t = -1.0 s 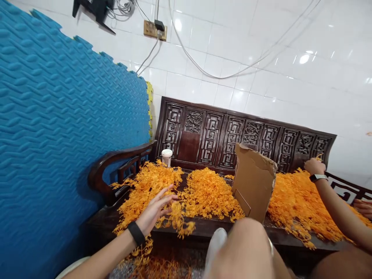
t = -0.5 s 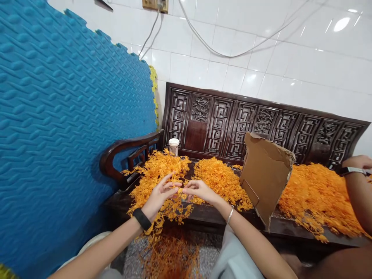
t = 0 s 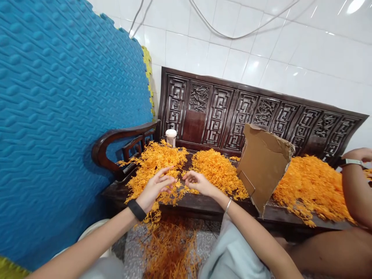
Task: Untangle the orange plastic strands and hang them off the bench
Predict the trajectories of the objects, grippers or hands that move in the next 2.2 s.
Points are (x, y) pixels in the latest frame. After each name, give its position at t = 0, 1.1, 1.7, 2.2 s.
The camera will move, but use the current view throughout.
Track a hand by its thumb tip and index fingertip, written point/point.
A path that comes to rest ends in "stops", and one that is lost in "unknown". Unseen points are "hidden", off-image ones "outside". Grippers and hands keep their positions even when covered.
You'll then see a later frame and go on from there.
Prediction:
bunch of orange plastic strands: (173, 194) (190, 196) (178, 218) (182, 238)
left hand: (176, 178)/(174, 167) (193, 187)/(183, 200) (182, 189)/(168, 208) (198, 240)/(183, 258)
right hand: (184, 184)/(184, 181) (200, 194)/(201, 194) (229, 169)/(227, 170) (231, 184)/(229, 181)

